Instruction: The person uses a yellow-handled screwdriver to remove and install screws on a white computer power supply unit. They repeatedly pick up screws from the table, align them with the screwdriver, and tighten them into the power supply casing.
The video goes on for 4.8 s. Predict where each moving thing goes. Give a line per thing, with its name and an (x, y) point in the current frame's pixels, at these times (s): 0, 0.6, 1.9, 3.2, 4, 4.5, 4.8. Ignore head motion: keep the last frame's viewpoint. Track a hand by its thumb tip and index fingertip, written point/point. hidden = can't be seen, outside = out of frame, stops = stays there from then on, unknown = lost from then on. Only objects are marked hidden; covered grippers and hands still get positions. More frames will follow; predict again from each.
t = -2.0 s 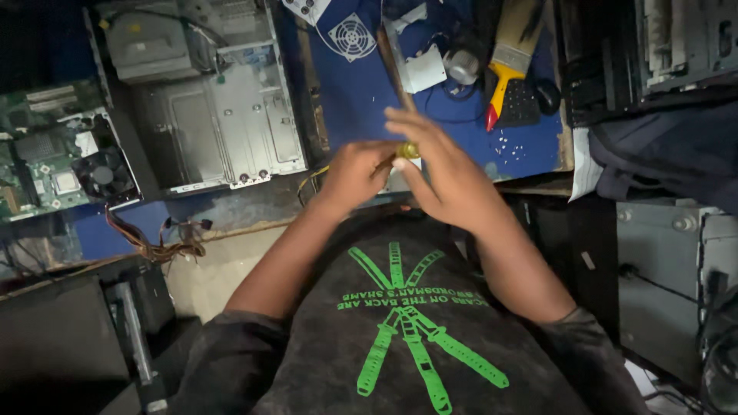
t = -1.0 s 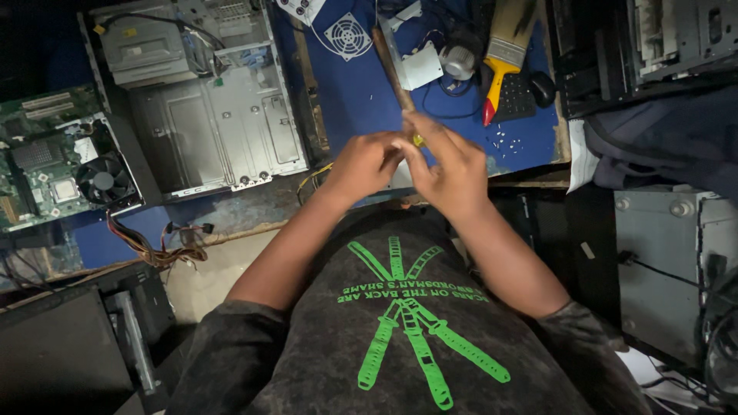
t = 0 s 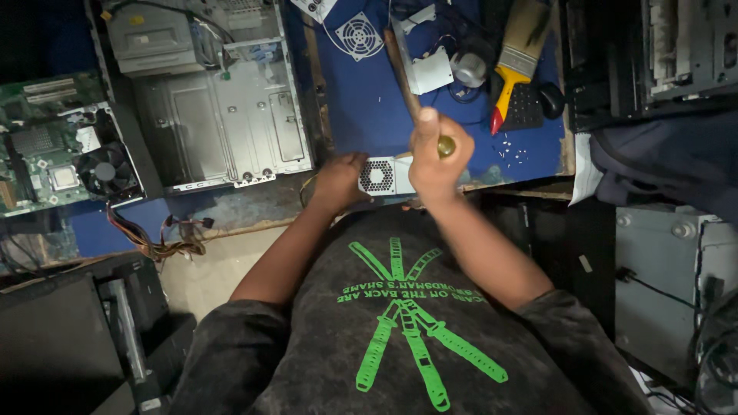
yellow-handled screwdriver: (441, 146) (433, 130) (436, 147) (440, 132) (423, 148) (434, 171) (410, 155)
right hand: (428, 112)/(418, 143) (419, 142)/(413, 135) (442, 132)/(421, 147) (452, 114)/(446, 139) (458, 102)/(442, 143) (426, 191)/(453, 189) (434, 127)/(455, 164)

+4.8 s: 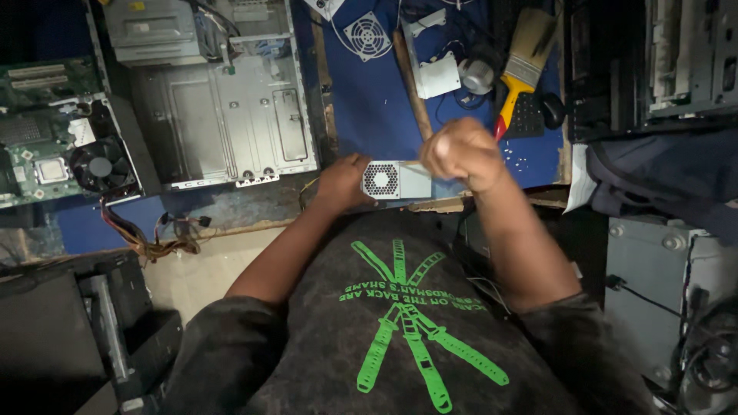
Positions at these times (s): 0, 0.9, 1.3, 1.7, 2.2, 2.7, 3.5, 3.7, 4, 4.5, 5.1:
yellow-handled screwdriver: (422, 163) (454, 145) (435, 165) (449, 150) (435, 161) (431, 185) (519, 198) (493, 231) (445, 219) (369, 195) (350, 188)
left hand: (378, 203)/(375, 152) (379, 201)/(377, 152) (380, 202)/(377, 147) (378, 201)/(377, 153) (382, 204)/(378, 150) (379, 204)/(376, 148) (380, 201)/(374, 155) (415, 233)/(423, 201) (406, 236)/(408, 227) (358, 229)/(360, 221) (352, 222)/(351, 212)
right hand: (450, 136)/(466, 173) (495, 112)/(485, 148) (468, 169)/(480, 182) (504, 100)/(470, 135) (472, 119)/(461, 160) (411, 180)/(419, 199) (592, 198)/(557, 225) (568, 227)/(541, 256) (519, 184)/(504, 186) (504, 173)/(507, 170) (507, 150)/(511, 143)

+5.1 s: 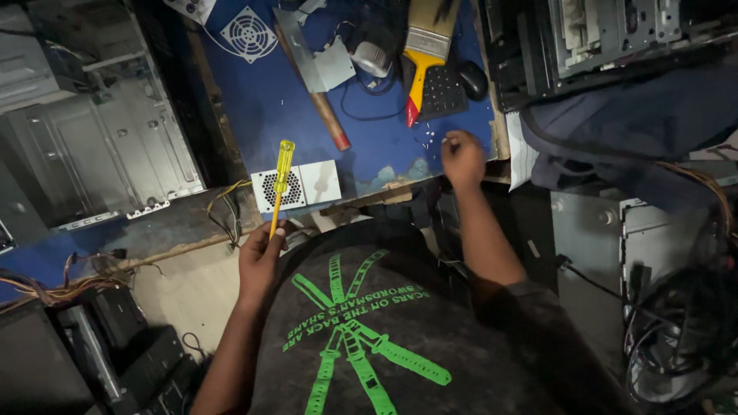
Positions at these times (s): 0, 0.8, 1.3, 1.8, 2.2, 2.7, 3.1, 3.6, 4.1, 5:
yellow-handled screwdriver: (279, 193) (277, 180) (280, 169) (145, 231) (82, 303) (44, 283) (48, 282) (88, 315) (123, 310) (143, 294)
small silver screw: hidden hidden (408, 180) (385, 197) (356, 196) (336, 204) (332, 204) (330, 201) (325, 202) hidden
left hand: (284, 227)/(286, 216) (283, 216)/(286, 206) (285, 210)/(288, 198) (225, 227)/(223, 223) (171, 276)/(150, 272) (149, 264)/(132, 257) (161, 257)/(133, 254) (210, 269)/(181, 268) (219, 262)/(202, 277) (227, 251)/(207, 253)
right hand: (441, 126)/(444, 119) (427, 104)/(421, 105) (413, 176)/(408, 187) (389, 191)/(388, 202) (365, 191)/(361, 197) (344, 196)/(339, 203) (337, 196)/(333, 202) (336, 193)/(332, 198) (330, 193)/(325, 194) (325, 175)/(320, 170)

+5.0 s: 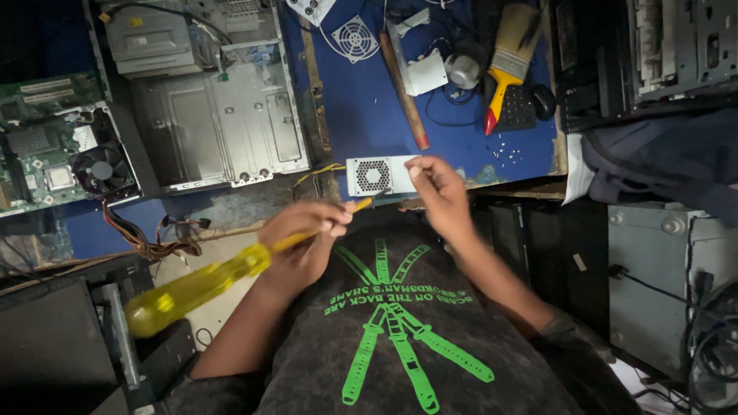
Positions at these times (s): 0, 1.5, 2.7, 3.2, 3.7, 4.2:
yellow-handled screwdriver: (268, 251) (373, 180) (376, 198) (386, 187) (383, 192) (387, 212)
left hand: (342, 223)/(327, 221) (368, 197)/(371, 182) (366, 204)/(372, 186) (367, 197)/(381, 182) (374, 199)/(379, 191) (369, 202)/(385, 163)
right hand: (413, 171)/(404, 167) (368, 195)/(358, 160) (353, 210)/(373, 189) (374, 196)/(375, 169) (361, 206)/(370, 185) (363, 213)/(370, 201)

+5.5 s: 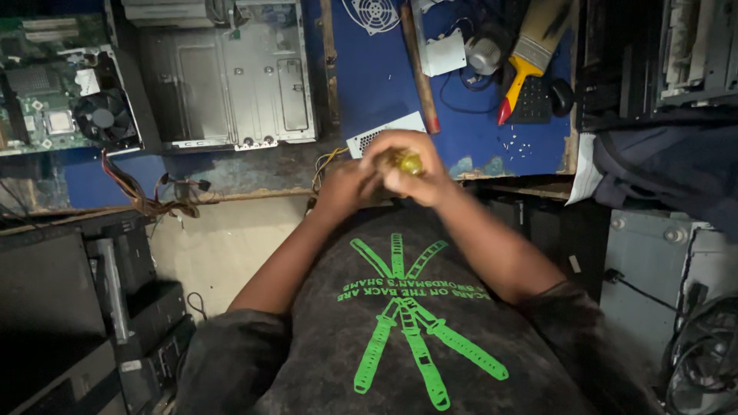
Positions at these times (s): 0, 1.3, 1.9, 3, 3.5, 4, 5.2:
yellow-handled screwdriver: (406, 164) (384, 177) (418, 187) (384, 171) (401, 156) (392, 159) (383, 163)
left hand: (386, 178)/(381, 161) (375, 177)/(366, 115) stops
right hand: (386, 179)/(364, 164) (400, 186)/(430, 195) (417, 221)/(442, 201) (401, 142)/(396, 172) (433, 101)/(419, 145) (412, 107)/(422, 146) (401, 137)/(413, 164)

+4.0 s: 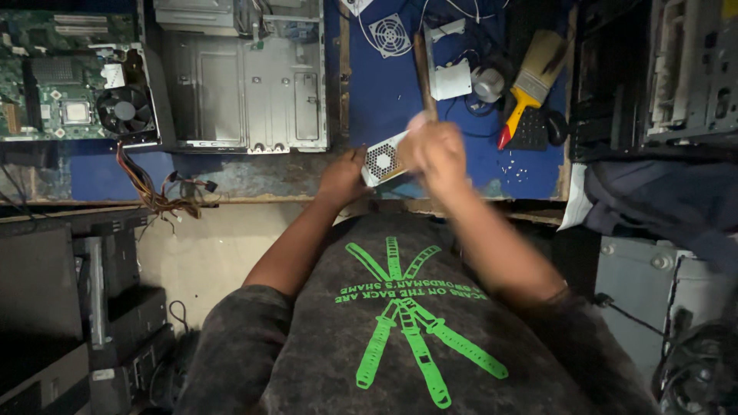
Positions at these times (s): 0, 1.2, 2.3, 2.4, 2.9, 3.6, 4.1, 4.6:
yellow-handled screwdriver: (401, 172) (393, 175) (406, 211) (408, 206) hidden hidden (418, 185) (436, 211)
white power supply unit: (390, 158) (390, 155) (396, 154) (399, 154) (401, 154) (405, 152) (405, 159) (430, 153)
left hand: (377, 190)/(370, 133) (381, 191)/(372, 135) (379, 191)/(370, 135) (380, 194)/(372, 137) (382, 195)/(377, 140) (386, 196)/(382, 139) (378, 197)/(376, 140) (402, 223)/(409, 212)
right hand: (423, 125)/(430, 162) (412, 151)/(421, 178) (397, 245)/(418, 241) (389, 232)/(410, 234) (398, 187)/(415, 207) (388, 177)/(405, 201) (457, 179)/(452, 211) (483, 202)/(438, 199)

